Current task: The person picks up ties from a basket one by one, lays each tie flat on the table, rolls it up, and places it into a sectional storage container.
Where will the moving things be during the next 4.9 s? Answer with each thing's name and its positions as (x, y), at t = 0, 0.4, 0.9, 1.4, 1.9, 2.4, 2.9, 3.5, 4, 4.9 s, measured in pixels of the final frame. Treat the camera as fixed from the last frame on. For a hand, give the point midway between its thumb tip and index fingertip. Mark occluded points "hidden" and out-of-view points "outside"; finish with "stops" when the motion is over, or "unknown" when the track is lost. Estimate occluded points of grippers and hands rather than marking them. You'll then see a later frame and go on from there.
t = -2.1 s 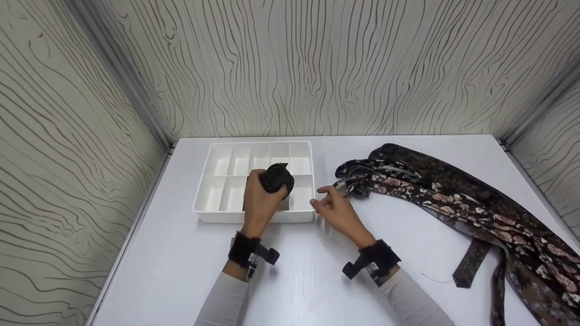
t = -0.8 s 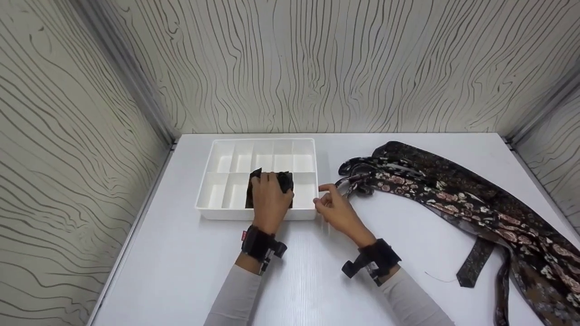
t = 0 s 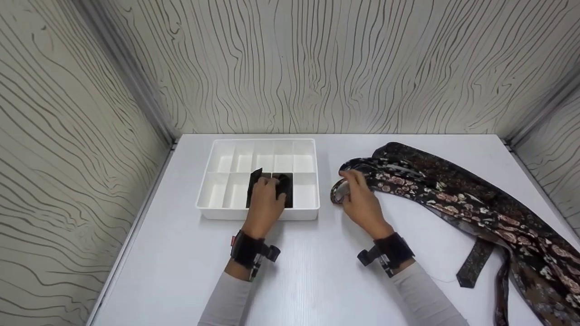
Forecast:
black tie with pink flowers: (475, 209) (476, 209) (455, 226) (425, 239) (361, 245) (342, 245) (341, 245) (342, 246) (344, 241) (346, 240)
left hand: (290, 195) (294, 201) (335, 218) (293, 222) (247, 227) (222, 231) (215, 232) (214, 233) (214, 235) (233, 231)
right hand: (350, 193) (358, 194) (341, 227) (370, 245) (410, 248) (443, 258) (455, 274) (463, 260) (438, 232) (358, 251)

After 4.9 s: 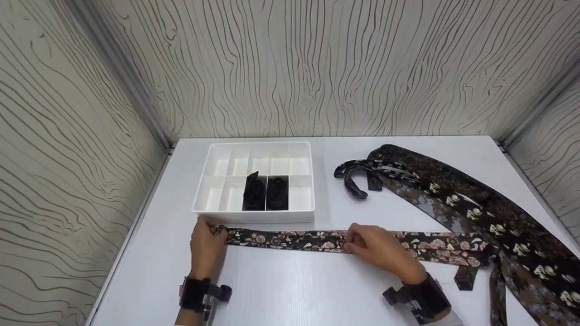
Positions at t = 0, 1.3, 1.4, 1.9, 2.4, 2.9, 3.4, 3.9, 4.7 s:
black tie with pink flowers: (340, 242) (362, 243) (363, 242) (364, 243) (366, 243) stops
left hand: (229, 234) (258, 249) (259, 248) (257, 255) (262, 252) (272, 255) (276, 257) (282, 258) (287, 261)
right hand: (353, 252) (267, 254) (266, 251) (265, 250) (265, 256) (271, 256) (279, 258) (284, 259) (288, 261)

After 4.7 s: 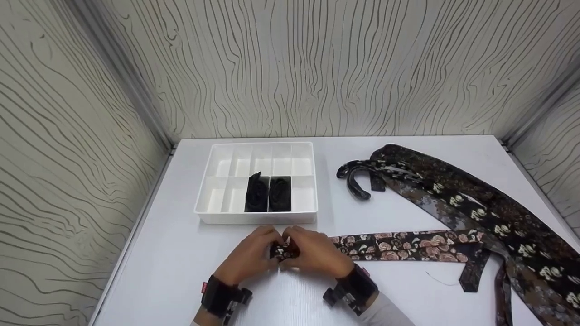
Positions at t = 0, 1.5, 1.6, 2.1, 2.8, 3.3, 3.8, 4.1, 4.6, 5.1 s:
left hand: (289, 261) (303, 261) (303, 261) (305, 260) (309, 261) (308, 264) (306, 265) (313, 266) stops
right hand: (291, 262) (305, 260) (305, 259) (306, 260) (307, 261) (309, 264) (322, 263) (314, 263) (312, 265) (318, 265)

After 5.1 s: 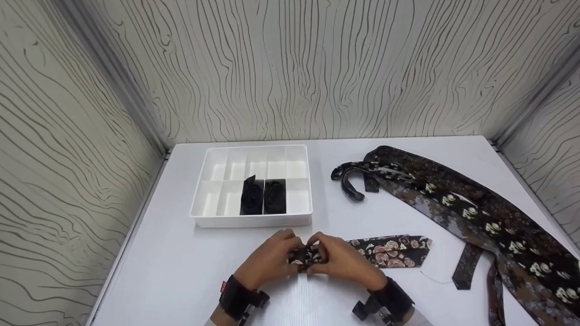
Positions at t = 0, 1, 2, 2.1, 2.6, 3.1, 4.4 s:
black tie with pink flowers: (358, 248) (360, 247) (319, 254) (319, 254) (322, 254) stops
left hand: (308, 268) (320, 266) (328, 265) stops
right hand: (313, 267) (321, 267) (322, 264) (323, 264) (324, 262) (327, 264) (330, 267)

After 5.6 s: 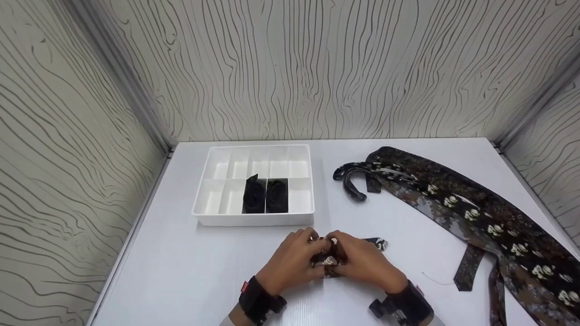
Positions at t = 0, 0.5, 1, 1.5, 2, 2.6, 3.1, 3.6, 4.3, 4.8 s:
black tie with pink flowers: (329, 258) (330, 258) (332, 259) (332, 262) (333, 262) (330, 263) (335, 257) (332, 247) (332, 238) (315, 233)
left hand: (337, 267) (336, 267) (338, 267) (341, 268) (339, 266) (339, 268) (345, 264) (330, 256) (329, 236) (323, 240)
right hand: (335, 262) (334, 263) (337, 261) (338, 260) (341, 259) (339, 259) (339, 263) (340, 254) (344, 244) (331, 237)

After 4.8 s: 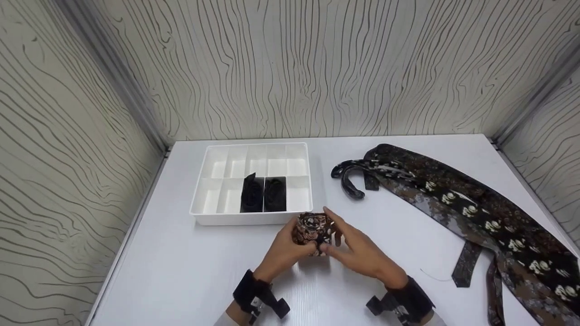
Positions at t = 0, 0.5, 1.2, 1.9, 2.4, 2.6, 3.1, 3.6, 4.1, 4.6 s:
black tie with pink flowers: (314, 232) (314, 231) (300, 210) (293, 184) (300, 188) (301, 190) stops
brown and gray patterned tie: (460, 224) (460, 224) (460, 224) (460, 224) (460, 224) (460, 224) (460, 224) (450, 227) (442, 236) (429, 245)
left hand: (321, 238) (324, 237) (310, 216) (302, 193) (308, 198) (308, 201) (309, 200) (335, 221) (318, 238) (275, 242)
right hand: (330, 236) (331, 235) (330, 213) (317, 207) (318, 207) (318, 208) (355, 201) (340, 220) (364, 228) (400, 244)

